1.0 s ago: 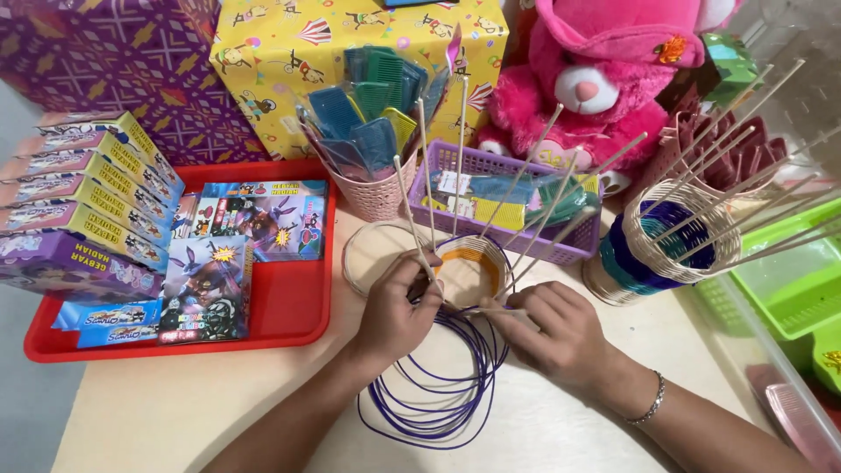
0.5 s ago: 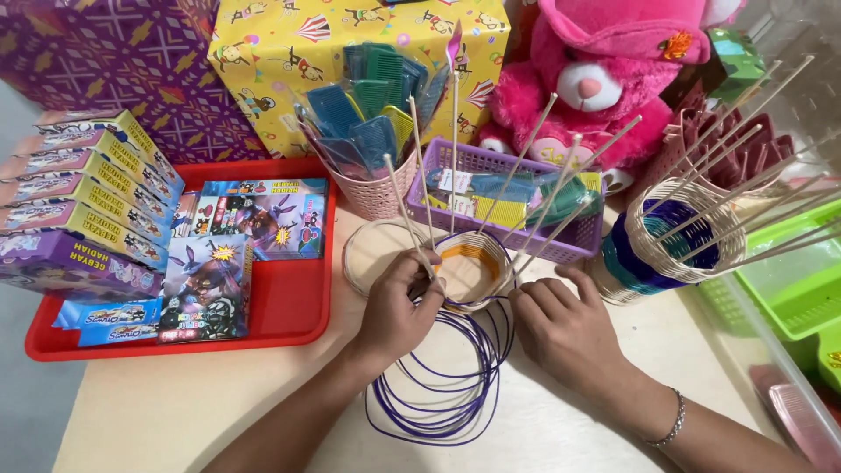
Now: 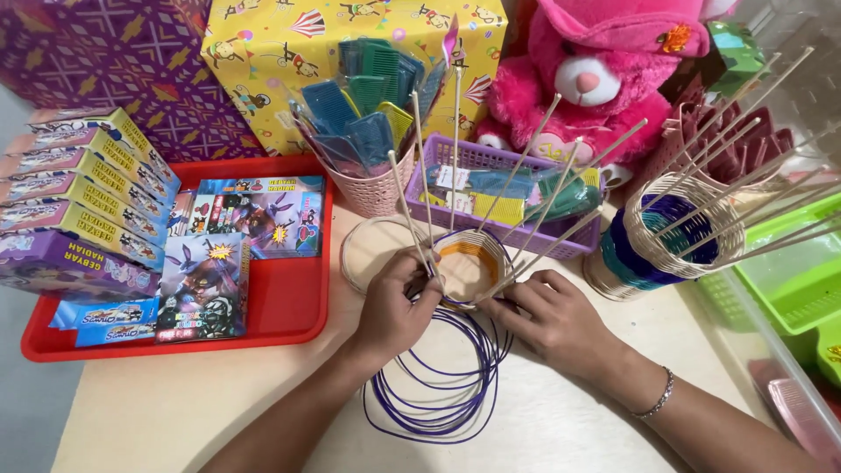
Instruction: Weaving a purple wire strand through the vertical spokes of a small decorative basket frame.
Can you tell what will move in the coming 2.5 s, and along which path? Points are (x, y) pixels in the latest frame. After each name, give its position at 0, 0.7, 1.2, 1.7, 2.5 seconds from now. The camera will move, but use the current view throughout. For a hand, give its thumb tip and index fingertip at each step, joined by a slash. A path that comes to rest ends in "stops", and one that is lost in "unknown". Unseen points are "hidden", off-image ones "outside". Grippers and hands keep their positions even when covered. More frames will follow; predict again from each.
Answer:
small woven basket frame with upright spokes: (468, 267) (468, 267) (468, 266) (457, 266) (446, 259)
coiled purple wire strand: (434, 373) (433, 373) (433, 372) (425, 378) (405, 378)
left hand: (439, 276)/(437, 261) (438, 283)/(434, 252) (443, 287)/(439, 255) (475, 331)/(414, 227) (456, 308)/(419, 223)
right hand: (497, 308)/(480, 305) (488, 311)/(474, 303) (489, 309)/(480, 307) (491, 308)/(486, 294) (481, 295)/(455, 294)

